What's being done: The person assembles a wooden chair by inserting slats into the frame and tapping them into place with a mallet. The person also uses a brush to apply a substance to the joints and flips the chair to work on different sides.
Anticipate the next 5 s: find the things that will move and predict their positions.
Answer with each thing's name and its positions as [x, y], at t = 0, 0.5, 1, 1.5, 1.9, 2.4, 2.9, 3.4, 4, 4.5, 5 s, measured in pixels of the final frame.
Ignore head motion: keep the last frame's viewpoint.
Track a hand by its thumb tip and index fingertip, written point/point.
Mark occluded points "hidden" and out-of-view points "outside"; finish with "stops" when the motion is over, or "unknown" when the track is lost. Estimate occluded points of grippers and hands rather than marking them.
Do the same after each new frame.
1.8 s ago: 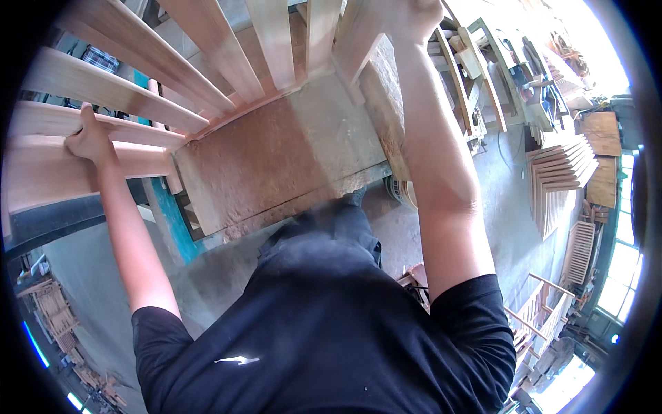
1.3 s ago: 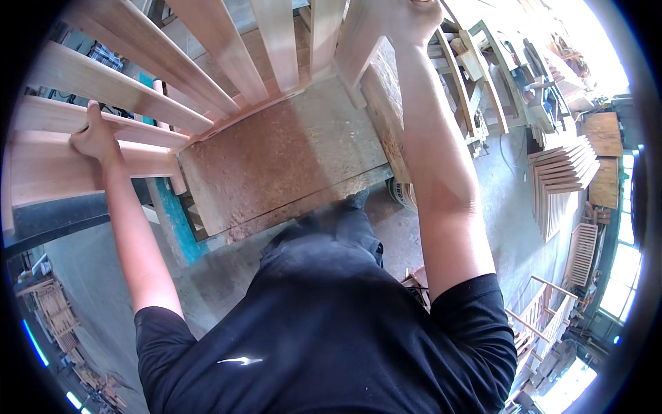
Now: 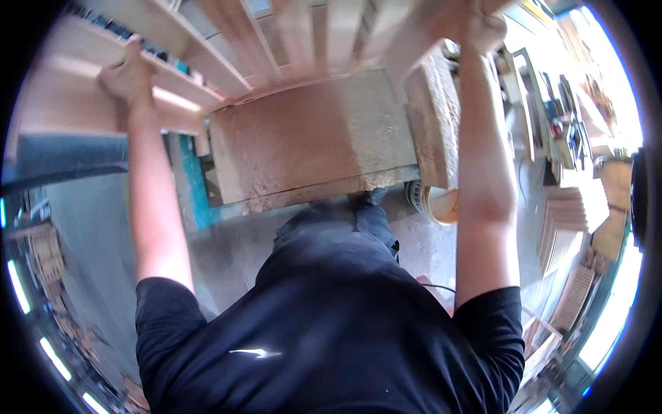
slatted wooden chair frame: [248, 36] [251, 23] [228, 24] [233, 23] [235, 21] [236, 22] [234, 14] [234, 22] [233, 11] [236, 10] [239, 4]
yellow toothbrush: hidden hidden hidden hidden [470, 123] [478, 120] [382, 80] [372, 62] [378, 57] [373, 74] [368, 93]
left hand: [138, 36]/[138, 47] [126, 44]/[127, 54] [124, 49]/[123, 56] [126, 45]/[124, 54] [125, 46]/[125, 54] [123, 48]/[123, 54] [118, 50]/[119, 57] [114, 57]/[114, 63] [117, 53]/[115, 61] [119, 53]/[118, 63] [124, 49]/[124, 60]
right hand: outside/[471, 3] outside [449, 63]/[459, 62] [447, 139]/[450, 141] [467, 138]/[468, 142] [472, 139]/[476, 138] [382, 95]/[378, 100] [368, 72]/[365, 75] [372, 68]/[370, 72] [371, 99]/[366, 107] [374, 94]/[370, 96]

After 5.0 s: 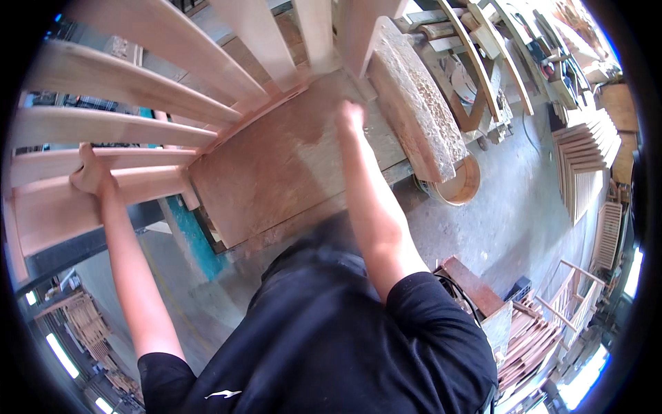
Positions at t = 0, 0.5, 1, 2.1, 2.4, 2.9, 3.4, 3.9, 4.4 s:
slatted wooden chair frame: [176, 57] [199, 63] [167, 40] [138, 64] [147, 69] [164, 50] [89, 41] [83, 103] [134, 57]
yellow toothbrush: [334, 101] [333, 127] [312, 149] hidden hidden hidden [171, 15] [353, 58] [304, 92]
left hand: [86, 140]/[93, 147] [88, 139]/[97, 146] [102, 136]/[95, 150] [212, 131]/[218, 114] [215, 109]/[221, 106] [245, 92]/[252, 88] [45, 141]/[47, 114] unknown
right hand: [342, 100]/[340, 102] [338, 137]/[334, 142] [334, 171]/[335, 167] unknown

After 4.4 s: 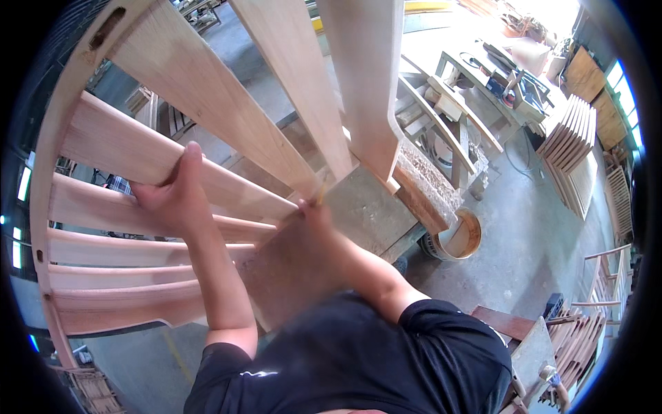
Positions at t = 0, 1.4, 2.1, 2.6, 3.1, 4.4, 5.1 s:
slatted wooden chair frame: [212, 176] [223, 172] [239, 168] [241, 167] [239, 162] [242, 182] [242, 185]
yellow toothbrush: [319, 196] [381, 114] [387, 102] [370, 113] [341, 118] [365, 111] [366, 110]
left hand: [192, 141]/[155, 152] [155, 266]/[149, 270] [178, 266]/[179, 271] [179, 267]/[174, 268] [170, 271]/[167, 271] [179, 275]/[176, 275] [180, 276]/[177, 276]
right hand: [300, 202]/[302, 212] [371, 122]/[386, 125] [369, 118]/[394, 121] [366, 124]/[381, 125] [361, 131]/[370, 131] [363, 127]/[384, 128] [364, 127]/[384, 128]

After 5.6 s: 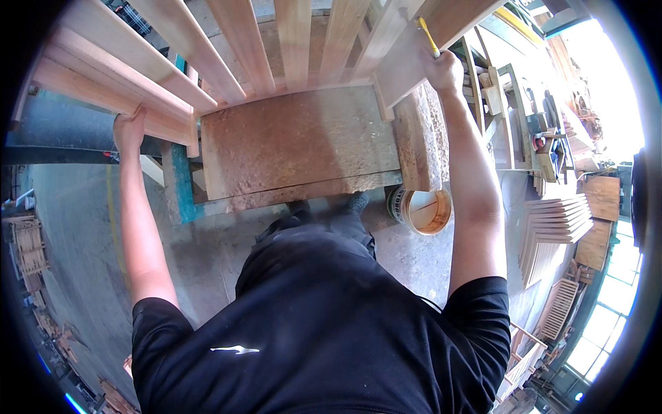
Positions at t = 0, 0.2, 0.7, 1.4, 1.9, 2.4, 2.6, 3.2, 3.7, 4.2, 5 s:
slatted wooden chair frame: [267, 29] [270, 29] [269, 34] [280, 32] [281, 34] [279, 30] [278, 24] [300, 22] [273, 18] stops
yellow toothbrush: [429, 37] [430, 38] [434, 37] [445, 39] [447, 39] [456, 44] [459, 47] [459, 46] [452, 40] stops
left hand: [144, 105]/[140, 105] [144, 104]/[140, 105] [144, 104]/[140, 105] [148, 100]/[144, 107] [148, 101]/[145, 111] [150, 102]/[147, 114] [150, 101]/[147, 114] [149, 97]/[145, 105] [147, 94]/[146, 101] [144, 92]/[147, 93] [145, 93]/[144, 96]
right hand: [419, 48]/[433, 63] [421, 48]/[434, 65] [422, 49]/[435, 59] [427, 49]/[441, 63] [428, 52]/[442, 61] [436, 53]/[439, 51] [434, 51]/[439, 57] [439, 55]/[446, 66] [426, 47]/[435, 51] [432, 49]/[436, 49] [435, 52]/[439, 52]

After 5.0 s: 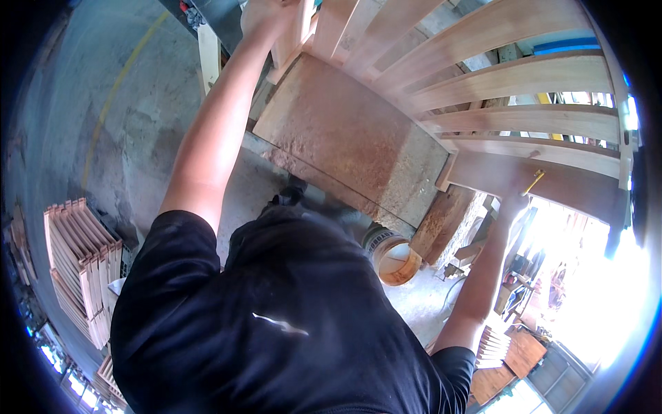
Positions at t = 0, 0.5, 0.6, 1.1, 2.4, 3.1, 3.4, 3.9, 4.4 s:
slatted wooden chair frame: [460, 57] [465, 65] [461, 70] [444, 67] [454, 62] [459, 50] [450, 40] [485, 81] [464, 86]
yellow toothbrush: [533, 183] [533, 186] [532, 186] [521, 176] [522, 181] [503, 193] [475, 186] [546, 204] [549, 171]
left hand: outside outside outside outside [337, 47]/[331, 14] [346, 39]/[317, 15] [322, 21]/[311, 15] outside outside/[278, 6]
right hand: [514, 178]/[514, 178] [513, 177]/[512, 181] [515, 182]/[516, 183] [506, 173]/[502, 185] [508, 177]/[506, 182] [498, 182]/[497, 190] [474, 180]/[472, 190] [539, 200]/[536, 214] [542, 188]/[539, 201]

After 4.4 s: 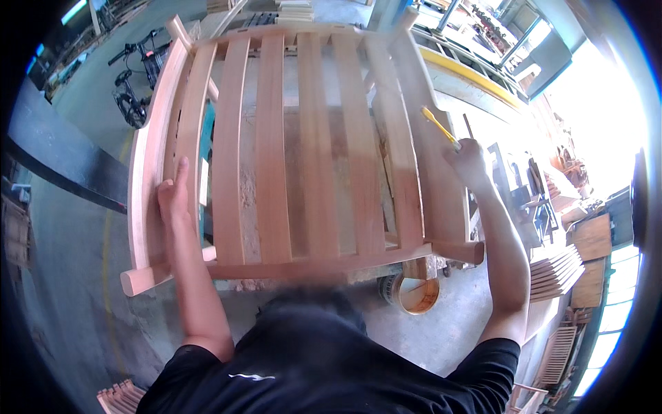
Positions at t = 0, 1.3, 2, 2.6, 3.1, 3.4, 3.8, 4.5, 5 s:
slatted wooden chair frame: [308, 150] [330, 185] [227, 255] [212, 225] [212, 238] [215, 240] [217, 223] [313, 202] [314, 159]
yellow toothbrush: [441, 127] [405, 287] [266, 294] [176, 283] [174, 306] [174, 293] [180, 319] [439, 297] [454, 241]
left hand: [184, 160]/[172, 182] [318, 262]/[327, 216] [123, 261]/[113, 248] [125, 248]/[141, 248] [119, 251]/[136, 249] [119, 249]/[137, 250] [119, 252]/[137, 252] [109, 252]/[117, 234] [197, 264]/[181, 248]
right hand: [445, 147]/[455, 157] [406, 307]/[399, 304] [293, 321]/[291, 308] [199, 312]/[193, 295] [199, 322]/[193, 308] [203, 321]/[196, 308] [212, 337]/[210, 325] [438, 311]/[425, 316] [437, 248]/[427, 241]

